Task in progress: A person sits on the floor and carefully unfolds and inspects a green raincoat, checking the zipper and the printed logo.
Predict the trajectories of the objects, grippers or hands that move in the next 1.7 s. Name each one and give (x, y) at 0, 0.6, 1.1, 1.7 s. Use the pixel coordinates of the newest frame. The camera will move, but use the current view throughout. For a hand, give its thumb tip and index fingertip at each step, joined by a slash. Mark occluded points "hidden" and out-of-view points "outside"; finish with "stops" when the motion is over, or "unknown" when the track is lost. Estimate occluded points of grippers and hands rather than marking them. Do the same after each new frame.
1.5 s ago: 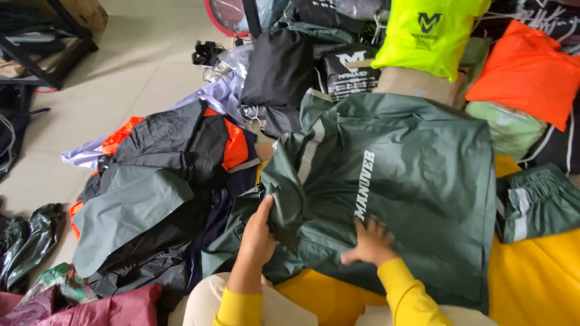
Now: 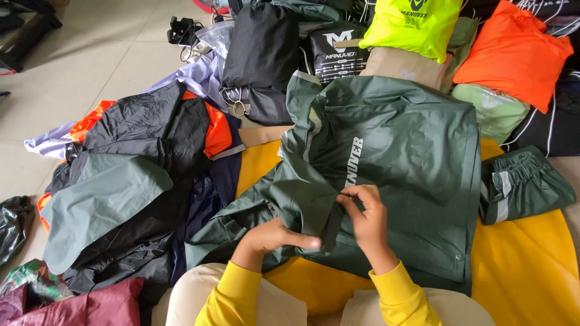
left hand: (311, 237)/(315, 212) (258, 176)/(277, 179) (294, 212)/(295, 188) (311, 221)/(304, 194)
right hand: (337, 196)/(341, 196) (324, 210)/(325, 212) (324, 214)/(319, 197) (329, 205)/(329, 208)

